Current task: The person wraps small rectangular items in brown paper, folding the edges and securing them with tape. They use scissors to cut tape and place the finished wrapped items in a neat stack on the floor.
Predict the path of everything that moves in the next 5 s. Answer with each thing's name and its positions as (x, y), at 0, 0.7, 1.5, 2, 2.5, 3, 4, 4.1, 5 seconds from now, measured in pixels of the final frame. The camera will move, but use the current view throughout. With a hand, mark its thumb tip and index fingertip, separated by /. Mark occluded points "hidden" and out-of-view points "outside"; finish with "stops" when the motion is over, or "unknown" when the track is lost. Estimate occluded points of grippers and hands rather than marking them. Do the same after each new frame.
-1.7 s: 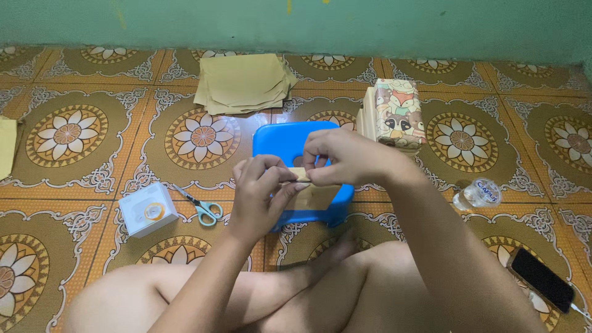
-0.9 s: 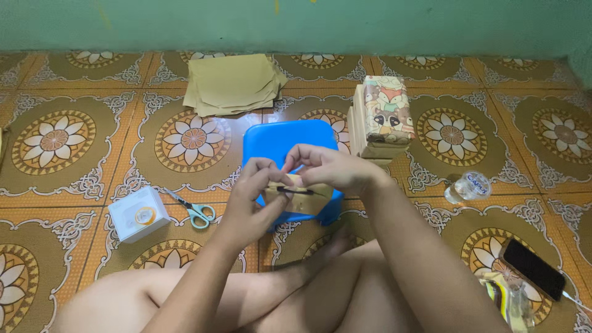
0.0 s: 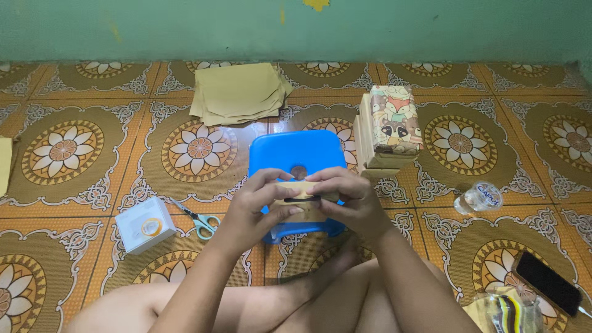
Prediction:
brown paper wrapped package: (301, 200) (301, 184) (292, 179) (289, 187) (292, 192) (295, 188) stops
small yellow tape roll: (152, 227) (152, 227) (152, 227) (152, 227) (152, 227) (152, 227) (149, 222) (149, 221) (134, 200)
left hand: (297, 212)/(296, 192) (292, 189)/(291, 173) (279, 198)/(249, 146) (269, 185)/(264, 166) (276, 189)/(267, 182) (221, 213)/(221, 191) (145, 226)/(142, 214) (145, 228)/(144, 218) (132, 203)/(139, 203)
right hand: (317, 206)/(311, 193) (309, 193)/(313, 163) (307, 197)/(324, 148) (307, 186)/(313, 162) (306, 183)/(311, 170) (251, 205)/(248, 183) (159, 235)/(159, 219) (157, 233)/(157, 219) (138, 210)/(142, 202)

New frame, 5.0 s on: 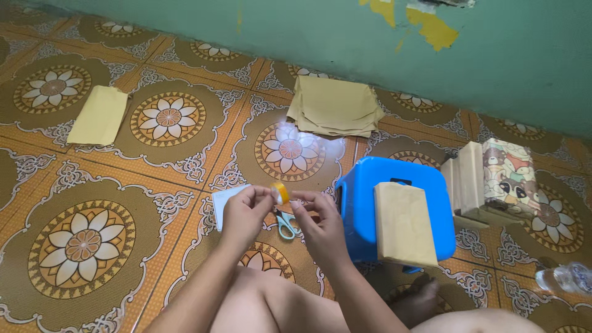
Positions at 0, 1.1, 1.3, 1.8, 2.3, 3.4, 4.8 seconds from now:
small yellow tape roll: (280, 193) (295, 209) (294, 208) (279, 208) (271, 200) (253, 200) hidden
left hand: (273, 195)/(275, 196) (284, 209)/(290, 196) (286, 208)/(288, 199) (270, 198)/(267, 199) (273, 206)/(266, 193) (260, 208)/(249, 192) (248, 210)/(255, 192)
right hand: (296, 207)/(294, 199) (300, 225)/(302, 214) (298, 224)/(299, 214) (284, 219)/(291, 215) (279, 213)/(282, 208) (295, 226)/(301, 224) (296, 228)/(303, 225)

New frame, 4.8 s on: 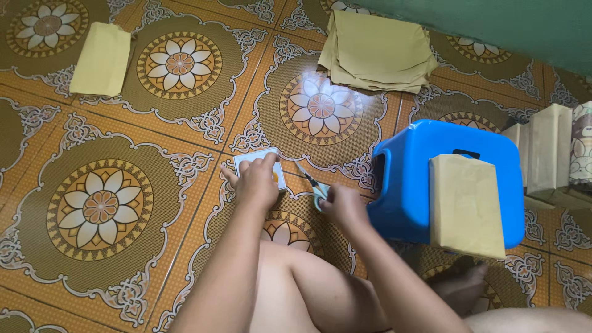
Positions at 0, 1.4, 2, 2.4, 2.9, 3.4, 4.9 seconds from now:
brown paper wrapped package: (465, 205) (465, 205) (440, 216) (440, 201) (490, 216) (505, 235) (496, 233)
scissors with light teal handles: (316, 186) hidden (302, 186) stops
left hand: (268, 184)/(277, 162) (479, 251)/(488, 231) (450, 204)/(429, 169) (465, 184)/(448, 155) (554, 214)/(543, 174) (554, 254)/(572, 245) (549, 255)/(557, 222)
right hand: (322, 204)/(330, 199) (506, 247)/(505, 241) (514, 210)/(519, 195) (508, 195)/(530, 170) (585, 220)/outside outside (576, 263)/(569, 234)

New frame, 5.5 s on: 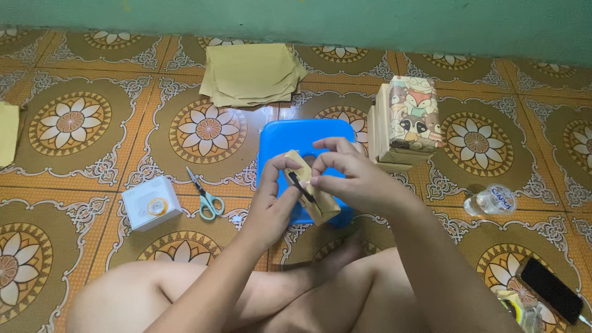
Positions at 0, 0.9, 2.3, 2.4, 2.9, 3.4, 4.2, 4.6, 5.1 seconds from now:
brown paper wrapped package: (309, 188) (313, 192) (333, 173) (331, 171) (307, 173) (317, 155) (314, 164) (262, 159) (218, 153)
blue plastic stool: (306, 163) (306, 163) (306, 163) (306, 163) (306, 163) (306, 163) (295, 168) (254, 164) (221, 161)
left hand: (299, 188)/(297, 168) (295, 195)/(301, 174) (338, 217)/(326, 164) (339, 219)/(320, 159) (304, 170)/(306, 160) (301, 165)/(296, 152) (298, 185)/(288, 157) (249, 180)/(235, 156) (203, 175)/(191, 153)
right hand: (316, 185)/(317, 185) (311, 193)/(322, 191) (374, 161)/(358, 150) (360, 174)/(349, 151) (336, 194)/(350, 160) (343, 180)/(355, 155) (328, 175)/(339, 172) (276, 180)/(290, 160) (231, 171)/(242, 150)

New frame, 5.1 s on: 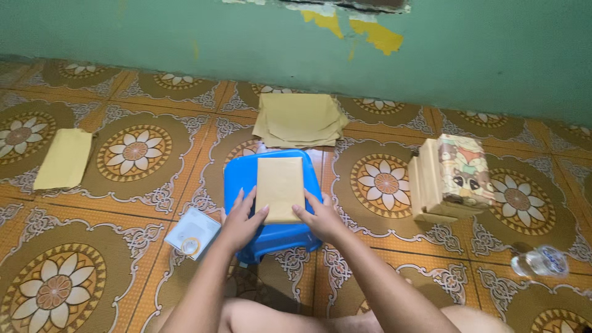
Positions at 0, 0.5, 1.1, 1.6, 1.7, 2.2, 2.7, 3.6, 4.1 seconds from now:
brown paper wrapped package: (279, 190) (264, 190) (335, 176) (361, 185) (355, 185) (349, 180) (363, 172) (374, 174) (374, 174)
blue plastic stool: (272, 196) (260, 199) (246, 194) stops
cartoon animal print package: (465, 171) (465, 171) (465, 171) (465, 171) (465, 171) (465, 171) (465, 171) (477, 164) (474, 158)
left hand: (267, 210)/(255, 188) (258, 212)/(237, 186) (318, 201)/(306, 176) (344, 197)/(343, 185) (340, 198)/(338, 186) (334, 194)/(328, 181) (375, 175)/(367, 161) (475, 171)/(455, 153) (472, 172)/(457, 153)
right hand: (294, 209)/(302, 188) (283, 211)/(286, 194) (359, 199)/(360, 180) (374, 204)/(378, 190) (368, 210)/(372, 196) (353, 212)/(364, 197) (387, 181)/(387, 174) (502, 181)/(501, 173) (495, 176)/(493, 168)

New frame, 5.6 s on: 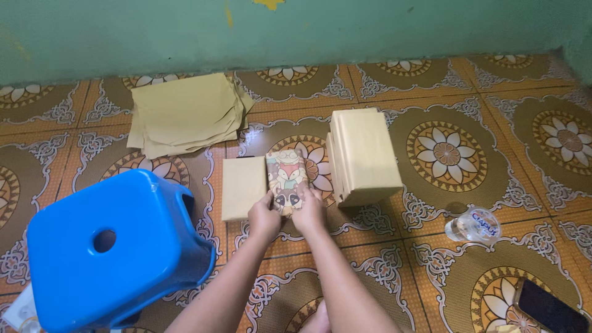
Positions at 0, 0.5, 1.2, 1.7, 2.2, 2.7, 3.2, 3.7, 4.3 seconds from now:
cartoon animal print package: (288, 179) (274, 175) (288, 181) stops
narrower brown paper wrapped package: (368, 150) (368, 150) (368, 150) (368, 150) (361, 150) (361, 149) (315, 142) (296, 174) (312, 171)
left hand: (272, 208)/(269, 189) (262, 202)/(259, 182) (342, 163)/(333, 136) (350, 167)/(325, 151) (355, 170)/(345, 156) (350, 168)/(344, 149) (306, 175)/(291, 147) (289, 192)/(278, 174) (305, 184)/(294, 173)
right hand: (299, 209)/(304, 188) (286, 207)/(286, 188) (386, 161)/(401, 139) (375, 172)/(404, 156) (373, 174)/(383, 170) (373, 176)/(385, 169) (334, 184)/(346, 161) (349, 187)/(357, 162) (350, 183)/(378, 155)

